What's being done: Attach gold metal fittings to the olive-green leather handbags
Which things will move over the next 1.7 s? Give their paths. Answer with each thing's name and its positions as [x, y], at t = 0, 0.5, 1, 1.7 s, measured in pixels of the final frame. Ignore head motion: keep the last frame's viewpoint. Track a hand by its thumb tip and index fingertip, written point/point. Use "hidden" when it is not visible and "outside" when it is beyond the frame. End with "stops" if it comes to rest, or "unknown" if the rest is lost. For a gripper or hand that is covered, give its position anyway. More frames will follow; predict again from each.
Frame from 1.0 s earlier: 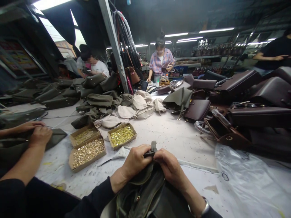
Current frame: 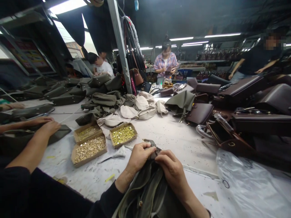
olive-green leather handbag: [146, 191] [150, 190] [152, 190] [157, 186]
left hand: [156, 148]/[153, 152] [159, 148]/[158, 152] [161, 148]/[159, 154] [163, 144]/[162, 150]
right hand: [159, 160]/[155, 162] [164, 158]/[159, 158] [166, 157]/[162, 156] [167, 154]/[164, 154]

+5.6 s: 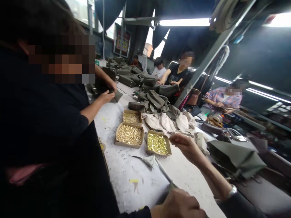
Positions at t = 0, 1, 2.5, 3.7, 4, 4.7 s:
small gold metal fitting: [170, 139] outside hidden hidden hidden hidden
right hand: [170, 141]/[169, 142] outside outside outside outside outside

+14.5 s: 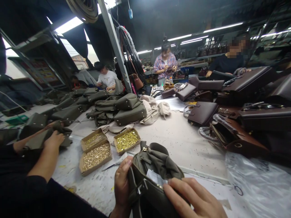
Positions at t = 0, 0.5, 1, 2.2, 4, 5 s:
olive-green leather handbag: [154, 182] [148, 181] [147, 185] [147, 191] [145, 174] [125, 195]
small clear plastic packet: [156, 178] [143, 173] hidden hidden hidden hidden
left hand: [132, 159]/[135, 165] [133, 157]/[134, 159] [134, 156]/[135, 159] [135, 171]/[134, 174] [148, 177]/[153, 178] [129, 172]/[135, 174]
right hand: [175, 202]/[163, 190] [158, 187]/[147, 178] [152, 176]/[148, 176] [157, 169]/[152, 169] [128, 192]/[123, 187] [145, 162]/[150, 168]

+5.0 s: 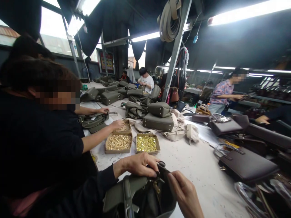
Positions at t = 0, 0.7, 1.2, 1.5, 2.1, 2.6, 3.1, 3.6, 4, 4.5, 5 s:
olive-green leather handbag: [143, 197] [158, 178] [159, 178] [160, 178] [162, 170] [167, 178] [164, 196] [156, 212] [155, 213] [156, 213] [162, 199]
small gold metal fitting: hidden hidden hidden hidden [150, 144] [174, 151] [184, 172] [172, 178] [172, 178] [172, 178] hidden
left hand: [159, 178]/[160, 183] [158, 173]/[158, 177] [157, 173]/[159, 176] [157, 173]/[159, 177] [158, 177]/[162, 173] [162, 171]/[164, 176] [165, 173]/[169, 175] [168, 177]/[171, 181] [167, 179]/[173, 178] [167, 180]/[174, 180] [166, 184]/[173, 188]
right hand: [169, 177]/[170, 187] [151, 148]/[149, 149] [151, 148]/[150, 149] [151, 147]/[150, 147] [149, 144]/[151, 146] [177, 147]/[175, 149] [185, 174]/[184, 172] [176, 181]/[174, 184] [174, 181]/[174, 183] [175, 181]/[175, 184] [175, 182]/[174, 181]

